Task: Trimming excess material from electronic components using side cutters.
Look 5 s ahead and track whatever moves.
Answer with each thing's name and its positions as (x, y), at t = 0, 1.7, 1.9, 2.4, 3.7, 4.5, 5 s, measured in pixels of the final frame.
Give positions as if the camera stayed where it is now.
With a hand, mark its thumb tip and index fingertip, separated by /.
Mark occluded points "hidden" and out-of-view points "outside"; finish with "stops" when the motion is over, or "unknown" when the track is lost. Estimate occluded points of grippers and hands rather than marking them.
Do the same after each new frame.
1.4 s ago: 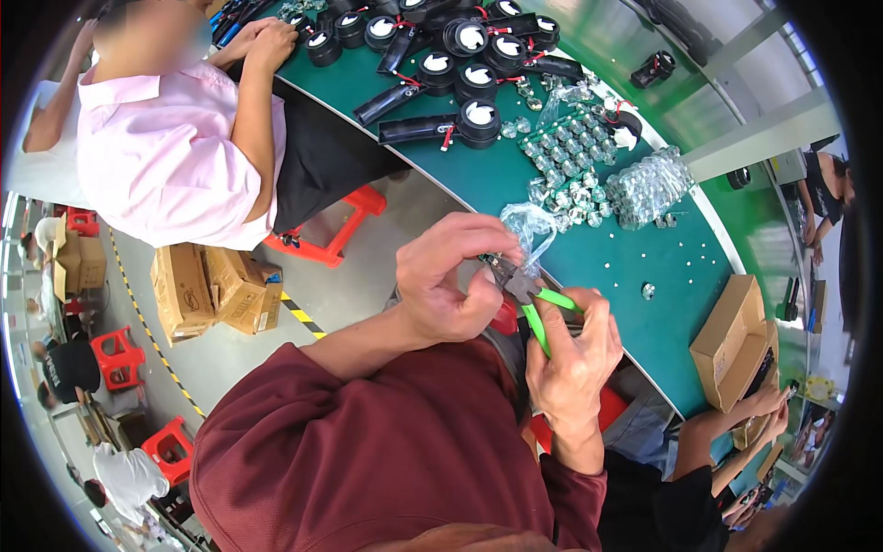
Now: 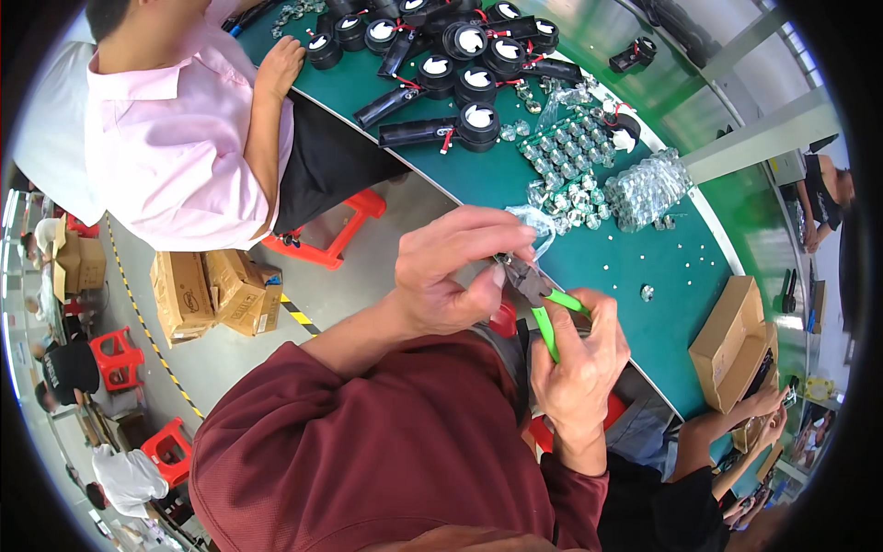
green-handled side cutters: (539, 298) (536, 299) (536, 299) (539, 298) (566, 296) (542, 300) (546, 310)
right hand: (546, 337)/(547, 298) (554, 335)/(548, 302) (548, 340)/(543, 303) (547, 340)/(543, 300) (560, 335)/(559, 292) (549, 339)/(549, 295) (569, 347)/(568, 292)

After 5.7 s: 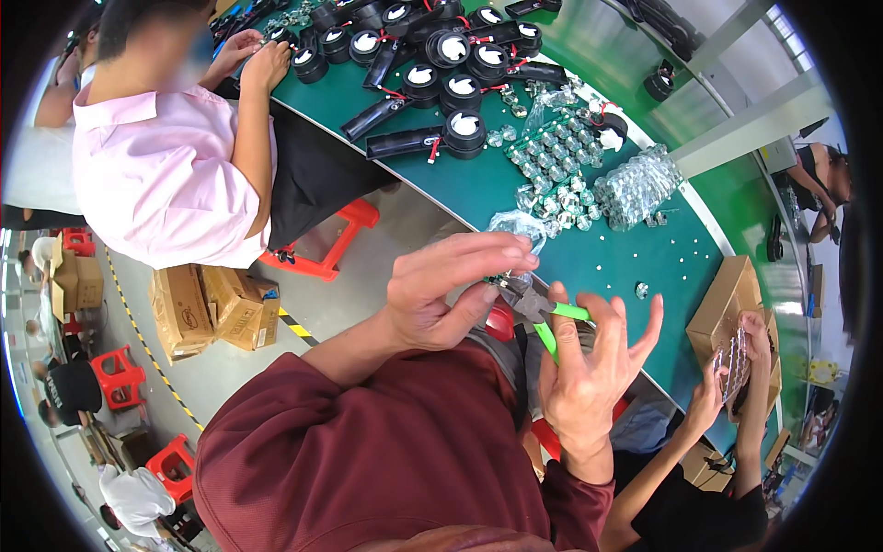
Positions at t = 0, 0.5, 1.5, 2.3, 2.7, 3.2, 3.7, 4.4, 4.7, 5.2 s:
green-handled side cutters: (542, 312) (543, 313) (541, 306) (541, 298) (539, 301) (541, 302) (542, 302) (687, 341) (681, 269) (674, 273)
small round circuit board: (497, 280) (500, 281) (496, 272) (495, 263) (492, 270) (494, 270) (493, 268) (467, 243) (467, 238) (477, 246)
left hand: (493, 283)/(518, 250) (493, 284)/(524, 258) (491, 277)/(519, 251) (491, 269)/(517, 245) (488, 276)/(516, 248) (487, 275)/(516, 245) (489, 274)/(517, 244) (452, 252)/(482, 219) (468, 257)/(478, 205) (473, 262)/(479, 232)
right hand: (565, 342)/(561, 291) (556, 341)/(558, 300) (557, 332)/(555, 298) (562, 332)/(554, 290) (563, 338)/(557, 287) (564, 343)/(557, 287) (565, 345)/(559, 288) (663, 344)/(677, 288) (660, 307)/(661, 259) (666, 303)/(672, 277)

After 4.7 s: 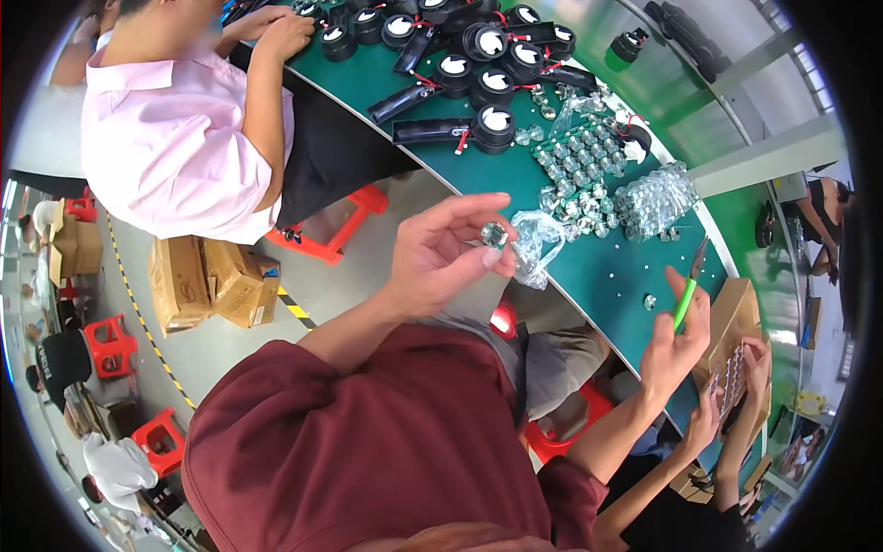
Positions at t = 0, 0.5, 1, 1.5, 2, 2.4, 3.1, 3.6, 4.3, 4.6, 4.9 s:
green-handled side cutters: (690, 286) (679, 289) (677, 287) (678, 296) (681, 303) (683, 297) (685, 288) (688, 296) (664, 337) (628, 344) (623, 352)
small round circuit board: (493, 235) (503, 244) (506, 238) (340, 87) hidden hidden hidden hidden hidden hidden hidden
small round circuit board: (650, 301) (650, 301) (650, 301) (650, 301) (650, 301) (650, 301) (650, 301) (642, 302) (644, 299) (634, 288) (628, 297)
left hand: (492, 254)/(506, 203) (498, 259)/(506, 230) (502, 252)/(506, 225) (345, 90)/(338, 87) outside (310, 10)/(309, 10) (589, 164)/(599, 141) (633, 310)/(647, 290) (633, 305)/(651, 287) (621, 284)/(638, 275) (610, 301)/(627, 279)
right hand: (666, 321)/(671, 274) (668, 317)/(676, 293) (665, 314)/(674, 291) (666, 321)/(679, 298) (658, 313)/(681, 302) (654, 314)/(665, 313) (664, 309)/(684, 287) (667, 318)/(686, 296) (628, 354)/(644, 325) (602, 365)/(612, 333) (593, 368)/(604, 338)

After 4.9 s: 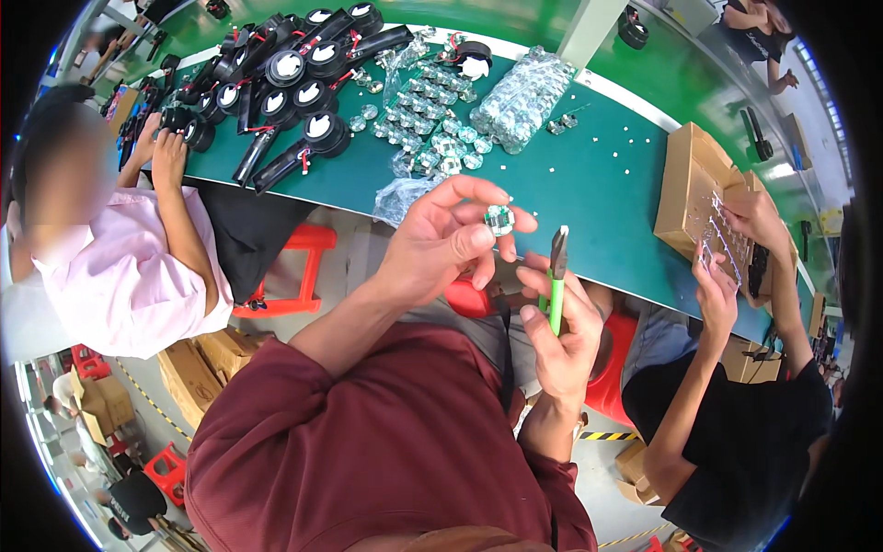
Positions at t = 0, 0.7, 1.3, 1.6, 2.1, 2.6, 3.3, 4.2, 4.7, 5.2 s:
green-handled side cutters: (557, 277) (560, 258) (600, 256) (576, 267) (576, 264) (537, 274) (534, 282) (536, 281) (555, 290) (545, 290)
small round circuit board: (499, 219) (487, 229) (478, 236) (518, 274) (513, 278) (503, 220) (540, 172) (495, 220) (517, 243) (506, 250)
left hand: (485, 233)/(499, 200) (500, 292)/(516, 292) (467, 258)/(472, 231) (504, 292)/(508, 249) (500, 293)/(513, 257) (493, 238)/(495, 192) (532, 180)/(539, 154) (488, 232)/(502, 196) (505, 260)/(532, 211) (498, 267)/(504, 232)
right hand: (529, 310)/(526, 273) (519, 288)/(519, 279) (563, 273)/(567, 259) (527, 296)/(528, 277) (523, 292)/(522, 286) (502, 304)/(500, 290) (523, 325)/(517, 291) (535, 317)/(538, 291) (557, 327)/(561, 295) (551, 326)/(554, 293)

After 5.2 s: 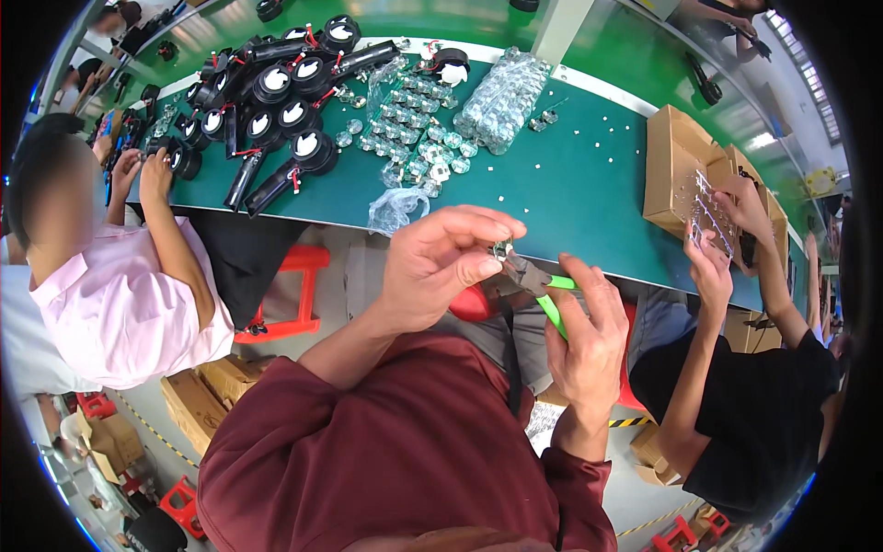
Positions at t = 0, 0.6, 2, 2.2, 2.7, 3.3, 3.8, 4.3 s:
green-handled side cutters: (542, 286) (544, 286) (527, 282) (522, 278) (520, 277) (517, 264) (533, 268) (568, 286)
small round circuit board: (501, 250) (505, 252) (491, 242) (487, 239) (489, 234) (494, 221) (513, 225) (551, 242)
left hand: (495, 267)/(497, 233) (496, 271)/(496, 240) (480, 256)/(487, 232) (476, 256)/(485, 229) (479, 248)/(484, 226) (484, 233)/(491, 211) (503, 235)/(515, 215) (538, 250)/(555, 223)
right hand: (552, 320)/(551, 287) (561, 315)/(559, 284) (549, 320)/(554, 305) (541, 317)/(548, 301) (538, 314)/(543, 297) (530, 303)/(536, 276) (546, 307)/(549, 284) (573, 320)/(578, 290)

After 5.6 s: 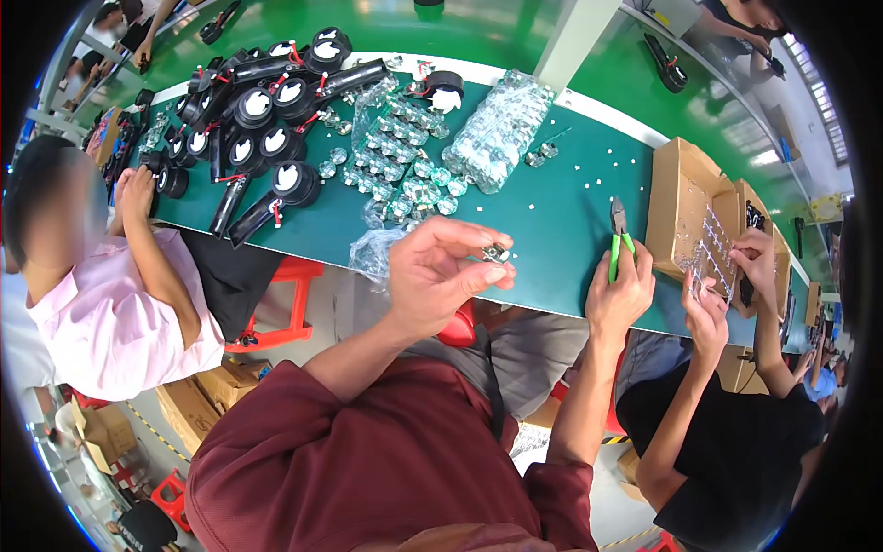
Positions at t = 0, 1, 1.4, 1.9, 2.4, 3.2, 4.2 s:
green-handled side cutters: (620, 233) (660, 213) (665, 215) (673, 221) (667, 218) (665, 222) (598, 211)
left hand: (492, 273)/(484, 242) (510, 298)/(519, 281) (496, 311)/(503, 289) (496, 307)/(502, 289) (495, 310)/(498, 290) (499, 305)/(503, 286) (515, 289)/(521, 273)
right hand: (611, 258)/(622, 238) (616, 222)/(641, 199) (626, 240)/(643, 206) (639, 243)/(646, 209) (631, 244)/(644, 208) (621, 241)/(637, 209) (579, 224)/(598, 197)

